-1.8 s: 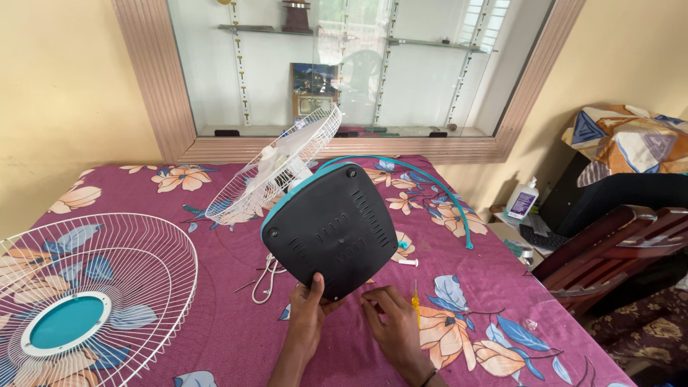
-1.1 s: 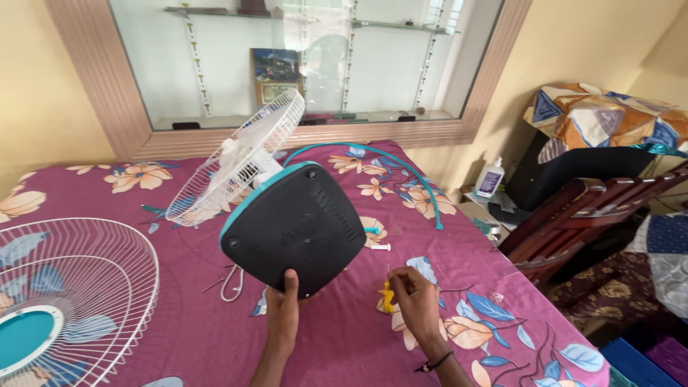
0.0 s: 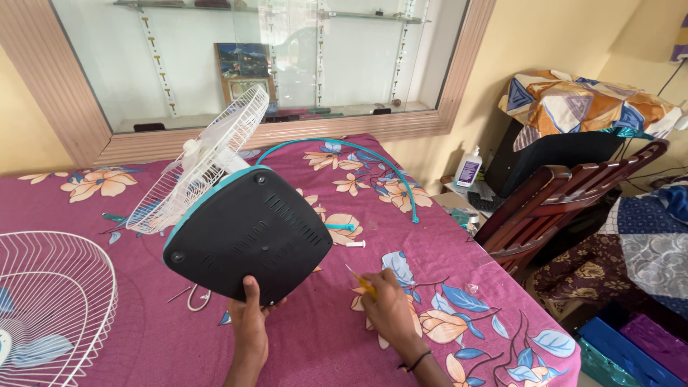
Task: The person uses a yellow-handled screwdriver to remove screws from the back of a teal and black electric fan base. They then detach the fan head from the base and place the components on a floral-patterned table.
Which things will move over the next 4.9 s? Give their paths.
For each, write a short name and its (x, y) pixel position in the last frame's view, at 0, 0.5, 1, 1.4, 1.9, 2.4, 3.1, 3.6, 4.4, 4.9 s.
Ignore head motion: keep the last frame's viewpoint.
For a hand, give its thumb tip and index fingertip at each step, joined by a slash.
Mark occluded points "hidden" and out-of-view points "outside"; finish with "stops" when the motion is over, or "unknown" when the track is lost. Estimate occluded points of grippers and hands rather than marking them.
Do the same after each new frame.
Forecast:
teal and black table fan with white grille: (238, 215) (241, 209) (244, 207) (242, 205) stops
yellow-handled screwdriver: (365, 284) (363, 278) (324, 292) (300, 285) (316, 290) (315, 292) (304, 306) (298, 316) stops
left hand: (248, 277)/(257, 271) (249, 274)/(271, 272) (245, 274)/(268, 265) (244, 272)/(269, 268) (244, 270)/(266, 266) (260, 274)/(261, 262) (255, 271)/(265, 265) stops
right hand: (367, 292)/(364, 275) (363, 288)/(363, 268) (326, 300)/(328, 284) (306, 294)/(302, 275) (319, 300)/(322, 285) (318, 302)/(322, 285) (308, 315)/(313, 307) (302, 325)/(304, 314) stops

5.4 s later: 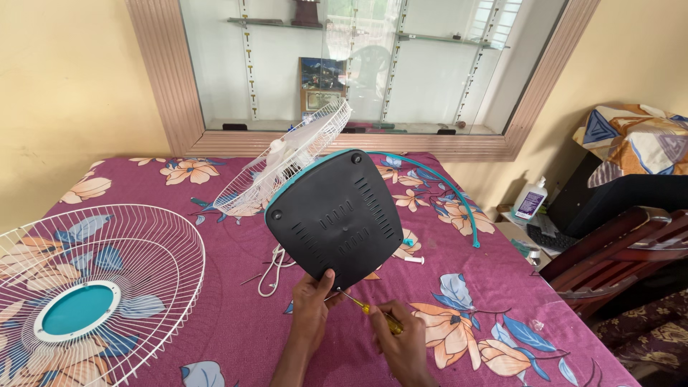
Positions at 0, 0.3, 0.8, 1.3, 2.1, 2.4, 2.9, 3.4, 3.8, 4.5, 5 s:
yellow-handled screwdriver: (368, 310) (371, 307) (370, 310) (365, 312) (368, 310) (382, 297) (372, 307) (376, 303) (366, 309) (366, 308) (373, 303)
right hand: (372, 310)/(370, 318) (374, 315)/(376, 308) (372, 324)/(371, 309) (370, 328)/(365, 313) (374, 313)/(367, 310) (387, 305)/(388, 293) (374, 317)/(376, 309) (378, 314)/(388, 304) (370, 325)/(371, 312) (370, 322)/(373, 309) (385, 303)/(377, 313)

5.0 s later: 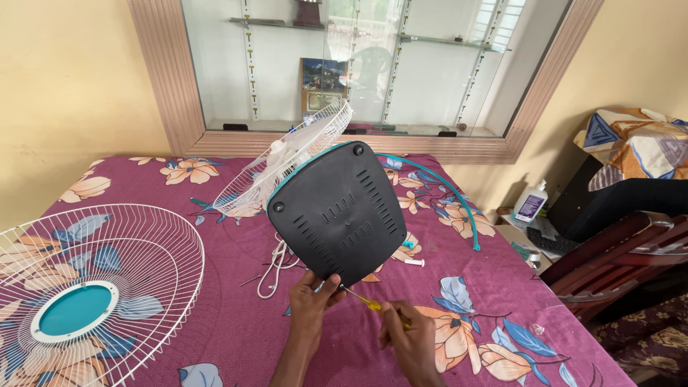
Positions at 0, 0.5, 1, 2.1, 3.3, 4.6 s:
left hand: (338, 273)/(337, 267) (335, 274)/(337, 267) (334, 274)/(336, 270) (336, 274)/(339, 268) (319, 269)/(336, 269) (323, 270)/(337, 272)
right hand: (386, 306)/(378, 316) (377, 324)/(382, 313) (375, 327)/(373, 317) (373, 326)/(374, 311) (383, 314)/(391, 304) (375, 324)/(378, 314)

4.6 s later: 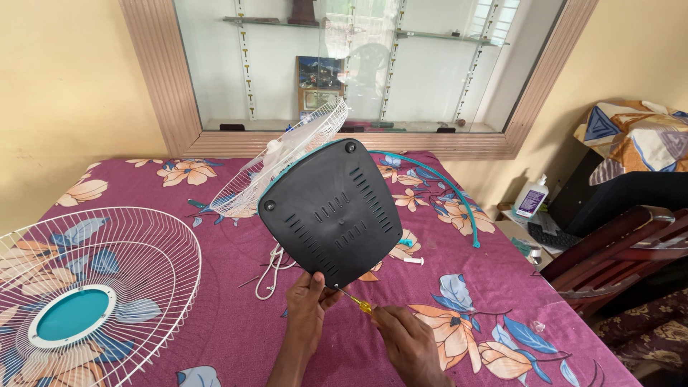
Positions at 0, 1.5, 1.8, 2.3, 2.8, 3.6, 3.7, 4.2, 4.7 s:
right hand: (374, 323)/(376, 313) (381, 308)/(374, 310) (380, 316)/(381, 303) (373, 323)/(374, 310) (370, 323)/(369, 311) (360, 320)/(364, 305) (357, 320)/(363, 308) (359, 318)/(363, 311) (382, 307)/(380, 300)

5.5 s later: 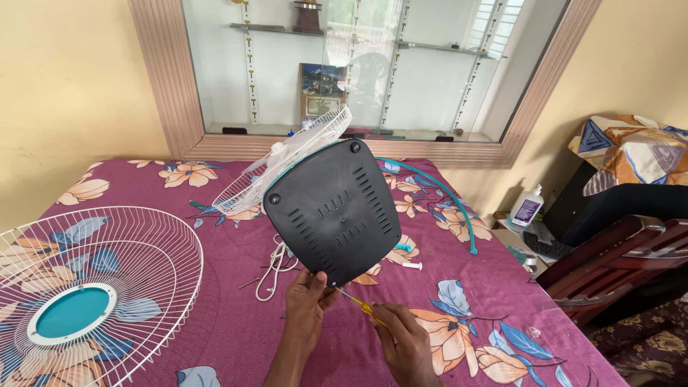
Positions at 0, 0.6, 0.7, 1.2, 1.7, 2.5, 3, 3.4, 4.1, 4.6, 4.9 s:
yellow-handled screwdriver: (365, 307) (364, 307) (363, 309) (365, 309) (365, 309) (361, 304) (355, 310) (361, 309) (380, 302) (371, 310) (365, 311)
right hand: (373, 322)/(373, 308) (370, 321)/(371, 306) (366, 323)/(370, 308) (371, 321)/(370, 303) (371, 321)/(371, 303) (368, 319)/(366, 302) (357, 320)/(361, 304) (365, 312)/(362, 303) (385, 314)/(381, 293) (372, 322)/(377, 308) (367, 324)/(371, 309)

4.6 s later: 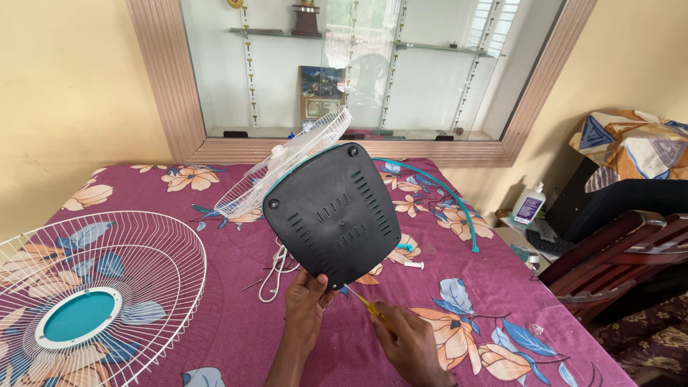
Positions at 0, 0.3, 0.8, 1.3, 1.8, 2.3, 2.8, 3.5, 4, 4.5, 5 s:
yellow-handled screwdriver: (372, 309) (366, 310) (364, 309) (363, 310) (360, 307) (355, 307) (355, 309) (368, 299) (365, 305) (359, 305) (353, 304)
right hand: (373, 320)/(377, 306) (368, 322)/(372, 308) (366, 320)/(368, 306) (364, 321)/(367, 307) (362, 316)/(363, 303) (357, 312)/(359, 306) (358, 310)/(355, 306) (372, 306)/(378, 294) (369, 319)/(368, 303) (363, 318)/(363, 301) (355, 316)/(358, 301)

